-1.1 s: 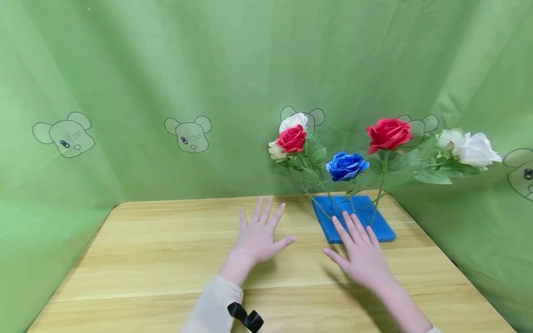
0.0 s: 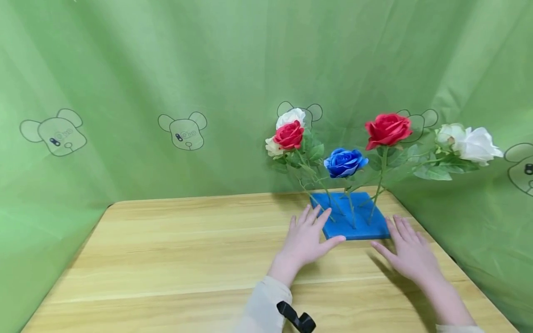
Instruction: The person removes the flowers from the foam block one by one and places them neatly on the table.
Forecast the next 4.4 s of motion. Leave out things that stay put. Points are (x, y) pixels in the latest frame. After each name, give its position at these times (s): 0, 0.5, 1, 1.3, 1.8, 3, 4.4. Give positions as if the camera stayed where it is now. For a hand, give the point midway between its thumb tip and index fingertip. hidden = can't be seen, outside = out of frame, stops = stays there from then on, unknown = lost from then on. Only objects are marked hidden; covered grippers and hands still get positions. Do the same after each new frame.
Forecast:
blue artificial rose: (346, 165) (346, 165) (346, 165) (346, 165) (348, 167) (354, 167) (338, 156)
left hand: (349, 220) (359, 222) (361, 221) (364, 220) (366, 217) (369, 218) (363, 231)
right hand: (390, 228) (385, 233) (385, 235) stops

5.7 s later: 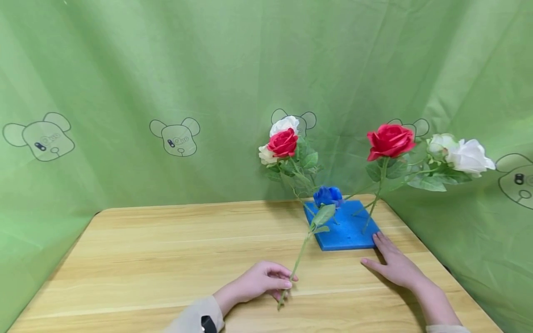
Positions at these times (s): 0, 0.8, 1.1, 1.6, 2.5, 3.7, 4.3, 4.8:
blue artificial rose: (327, 199) (277, 200) (258, 198) (226, 188) (160, 191) (118, 214) stops
left hand: (307, 281) (256, 282) (241, 281) (216, 273) (147, 268) (100, 271) (99, 277) (85, 269)

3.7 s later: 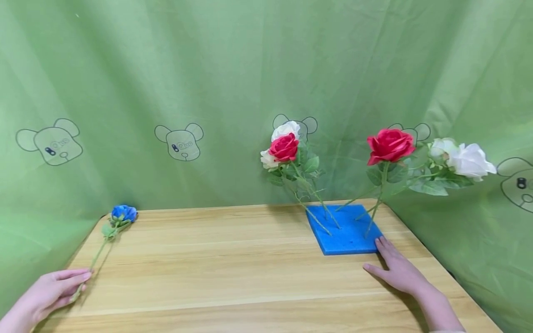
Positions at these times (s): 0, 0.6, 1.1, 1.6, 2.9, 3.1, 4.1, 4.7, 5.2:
left hand: (105, 272) (104, 278) (90, 271) (96, 248) (190, 201) (212, 199) (291, 201) (315, 199) (327, 212)

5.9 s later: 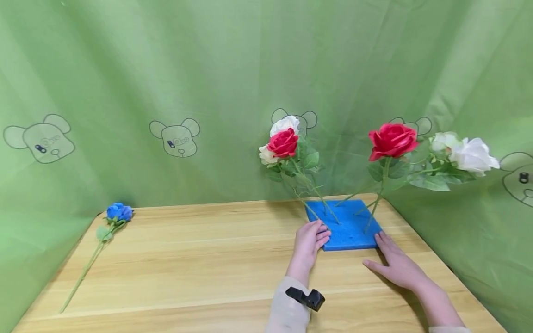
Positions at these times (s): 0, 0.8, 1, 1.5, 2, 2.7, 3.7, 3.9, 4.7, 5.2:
cream artificial rose: (266, 155) (266, 157) (267, 156) (248, 158) (232, 172) (224, 155) (227, 151) (225, 153) (198, 157) (176, 169)
left hand: (334, 220) (332, 218) (331, 217) (320, 211) (316, 217) (296, 221) (266, 242) (255, 244) (213, 250) (186, 260)

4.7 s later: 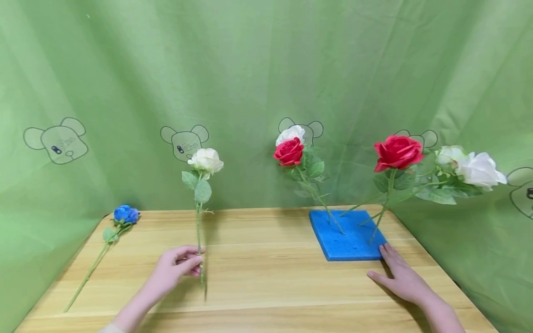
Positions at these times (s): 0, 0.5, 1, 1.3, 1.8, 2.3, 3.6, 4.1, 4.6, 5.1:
cream artificial rose: (206, 162) (184, 173) (163, 184) (156, 192) (155, 201) (153, 209) stops
left hand: (217, 255) (191, 264) (163, 268) (154, 271) (147, 274) (141, 278) (123, 270) (125, 250) (149, 224) (194, 203)

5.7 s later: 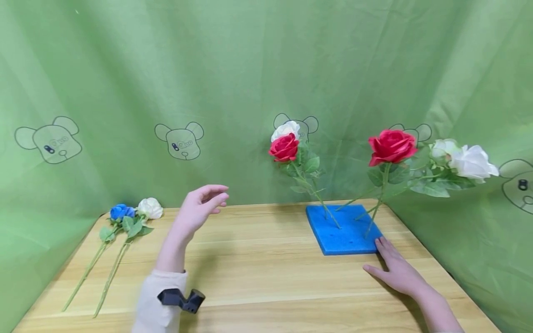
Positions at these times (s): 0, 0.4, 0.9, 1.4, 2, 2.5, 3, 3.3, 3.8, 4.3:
left hand: (241, 192) (274, 190) (302, 191) (314, 191) (330, 206) (339, 215) (343, 216) stops

